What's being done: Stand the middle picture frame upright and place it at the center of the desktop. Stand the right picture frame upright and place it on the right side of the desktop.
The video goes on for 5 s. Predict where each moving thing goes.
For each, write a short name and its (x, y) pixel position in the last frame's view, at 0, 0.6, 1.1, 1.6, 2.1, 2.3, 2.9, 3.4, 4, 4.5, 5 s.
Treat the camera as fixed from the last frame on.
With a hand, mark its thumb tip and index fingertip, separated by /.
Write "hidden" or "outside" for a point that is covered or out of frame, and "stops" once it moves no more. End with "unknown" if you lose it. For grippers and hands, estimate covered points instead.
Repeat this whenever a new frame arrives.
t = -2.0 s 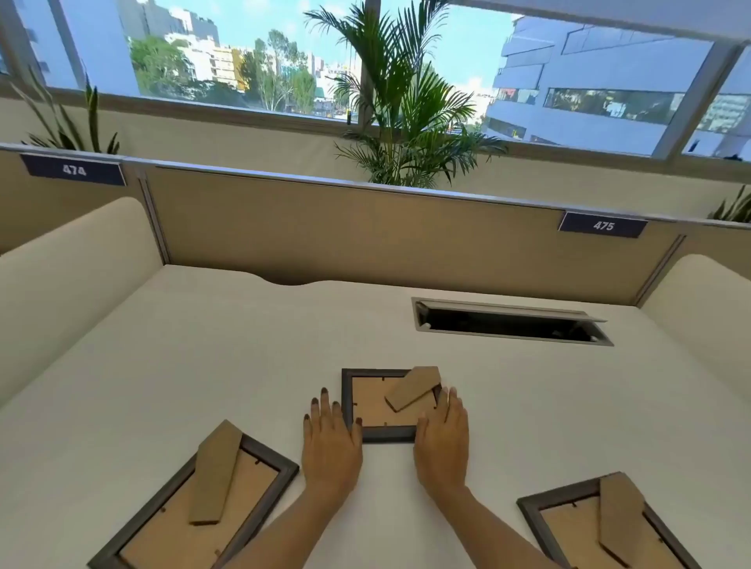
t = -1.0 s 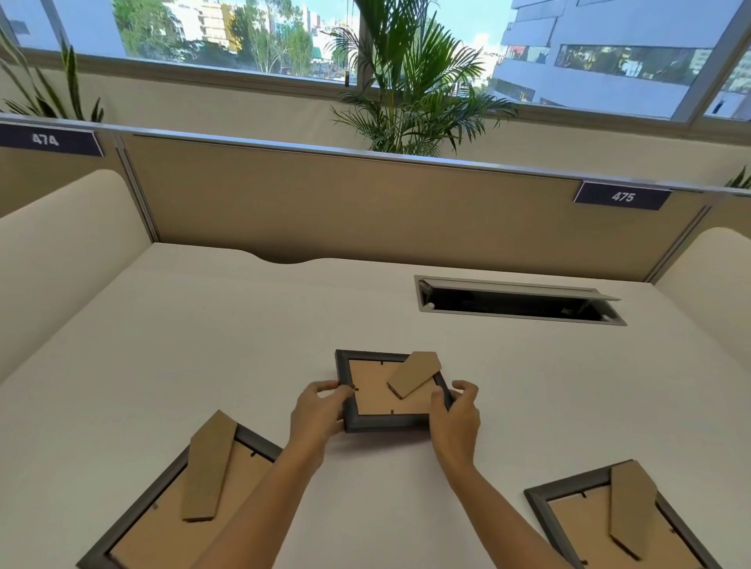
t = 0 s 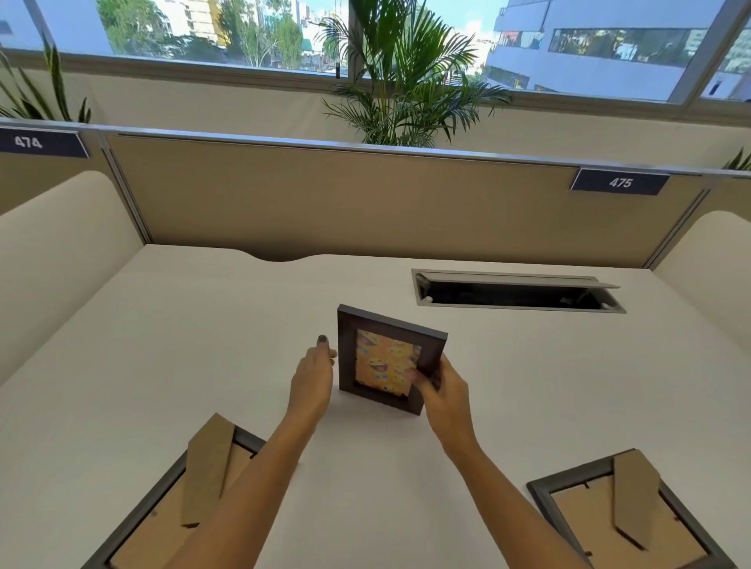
brown picture frame with emoji print: (386, 361) (389, 359) (390, 354) (386, 342) stops
black picture frame with flower print: (628, 520) (628, 520) (628, 520) (628, 520) (628, 520) (628, 520) (625, 535) (588, 524) (554, 472) (568, 463) (559, 442)
left hand: (321, 338)/(340, 353) (329, 342)/(345, 351) (337, 346)/(365, 344) (357, 366)/(356, 353) (349, 390)/(323, 372) (383, 417)/(359, 393) (540, 492)/(517, 443) (523, 483)/(492, 464) (514, 453)/(503, 452) (513, 412)/(492, 407) (504, 387)/(521, 402)
right hand: (411, 371)/(416, 350) (416, 358)/(420, 338) (411, 374)/(416, 353) (407, 368)/(413, 352) (430, 356)/(441, 349) (463, 373)/(473, 361) (642, 541)/(680, 539) (640, 563)/(677, 544) (610, 525)/(593, 487) (593, 486)/(587, 469) (591, 454)/(598, 440)

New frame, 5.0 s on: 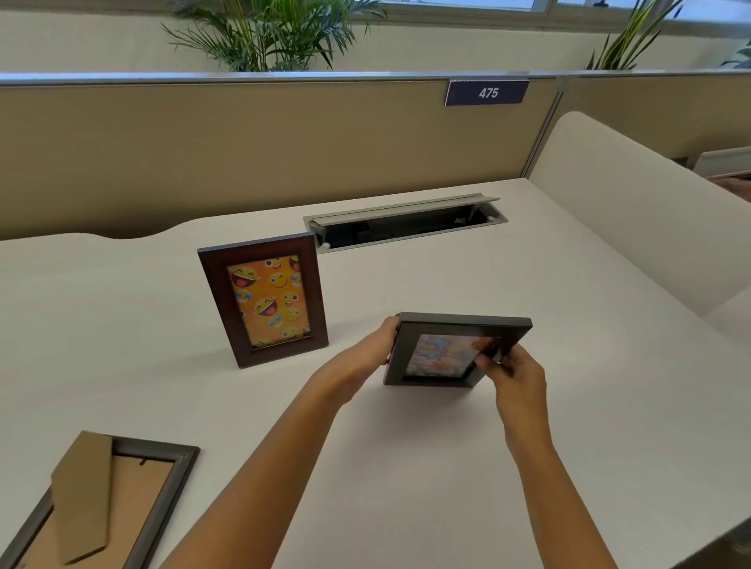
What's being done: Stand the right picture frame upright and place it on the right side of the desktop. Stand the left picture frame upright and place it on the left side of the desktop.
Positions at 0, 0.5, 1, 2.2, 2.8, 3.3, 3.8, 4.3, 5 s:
black picture frame with flower print: (449, 353) (448, 344) (447, 337) stops
black picture frame with birthday print: (96, 519) (96, 519) (96, 519) (96, 519) (82, 557) (90, 555) (42, 483) (119, 445) (113, 454)
left hand: (394, 317)/(414, 326) (394, 314)/(421, 324) (390, 315)/(406, 322) (248, 336)/(293, 325) outside outside outside outside/(50, 456) outside/(47, 460)
right hand: (478, 355)/(481, 342) (478, 341)/(485, 326) (475, 339)/(486, 328) (330, 376)/(341, 353) (119, 567)/(96, 510) outside (106, 493)/(89, 471) (159, 391)/(137, 394) (157, 384)/(129, 386)

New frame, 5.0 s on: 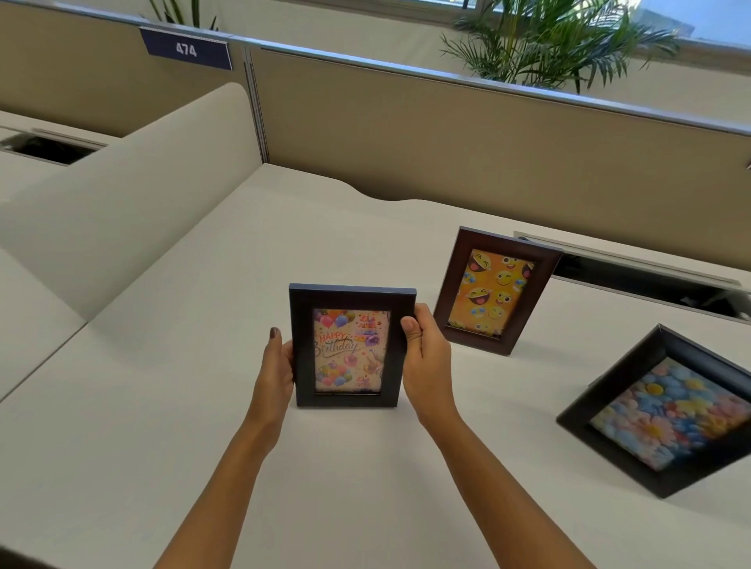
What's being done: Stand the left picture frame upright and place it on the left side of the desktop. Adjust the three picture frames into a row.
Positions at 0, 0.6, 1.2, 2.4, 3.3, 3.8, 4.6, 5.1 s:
black picture frame with birthday print: (350, 348) (344, 346) (344, 348) (348, 241) (339, 218) stops
left hand: (280, 330)/(317, 329) (284, 342)/(312, 335) (283, 358)/(297, 347) (297, 243)/(298, 234) (301, 224)/(298, 217) (303, 242)/(299, 231) (321, 245)/(307, 227) (422, 253)/(421, 231)
right hand: (408, 316)/(395, 307) (396, 332)/(387, 318) (386, 366)/(384, 352) (386, 262)/(386, 256) (373, 233)/(372, 232) (363, 261)/(369, 249) (362, 267)/(369, 245) (504, 260)/(525, 252)

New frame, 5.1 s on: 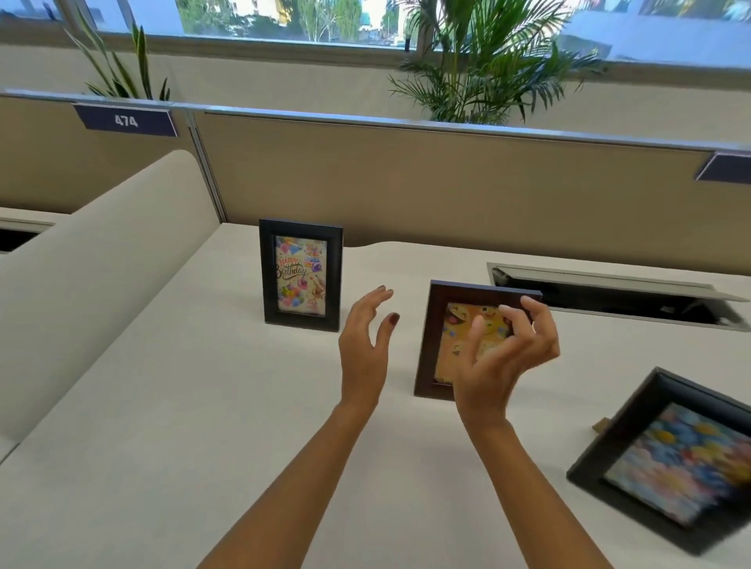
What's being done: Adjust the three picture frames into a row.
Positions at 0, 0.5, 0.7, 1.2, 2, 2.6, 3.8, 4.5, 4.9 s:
brown picture frame with emoji print: (472, 345) (473, 346) (472, 345) (432, 323) (390, 288) (386, 283) stops
left hand: (395, 314)/(391, 290) (420, 353)/(424, 336) (419, 365)/(420, 351) (381, 357)/(373, 338) (355, 330)/(297, 322) (344, 330)/(300, 323) (353, 333)/(315, 315) (374, 349)/(352, 320) (383, 355)/(350, 323)
right hand: (483, 316)/(504, 306) (508, 371)/(527, 354) (505, 381)/(515, 367) (463, 360)/(471, 347) (417, 325)/(423, 314) (413, 320)/(418, 307) (410, 319)/(423, 306) (404, 341)/(406, 315) (421, 345)/(434, 318)

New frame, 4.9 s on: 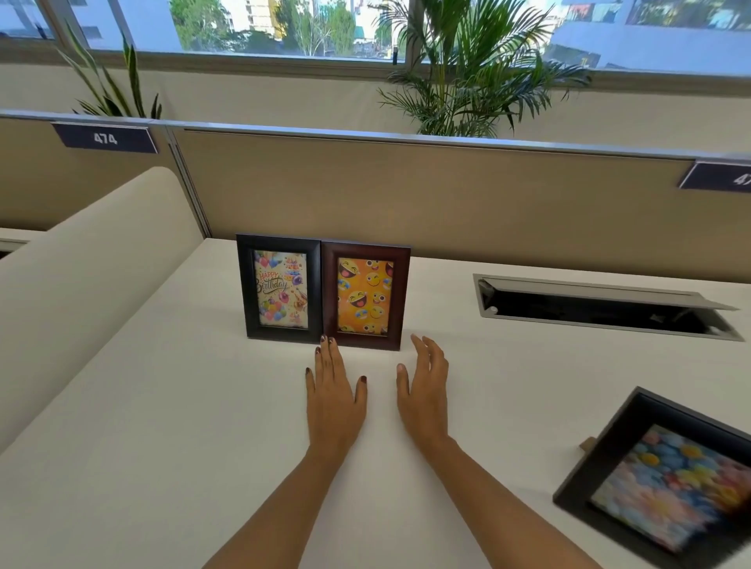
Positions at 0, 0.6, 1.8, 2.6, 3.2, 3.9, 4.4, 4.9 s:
black picture frame with flower print: (669, 487) (669, 487) (534, 391) (462, 332) (445, 311) (448, 309) stops
left hand: (362, 374)/(329, 341) (543, 397)/(536, 361) (485, 387)/(495, 372) (420, 350)/(399, 326) (409, 362)/(369, 333) (404, 365)/(369, 336) (404, 366)/(369, 335) (397, 361)/(361, 334)
right hand: (402, 363)/(414, 335) (624, 379)/(639, 349) (601, 413)/(600, 402) (495, 366)/(498, 356) (476, 343)/(481, 336) (478, 340)/(483, 332) (477, 339)/(484, 331) (477, 337)/(493, 329)

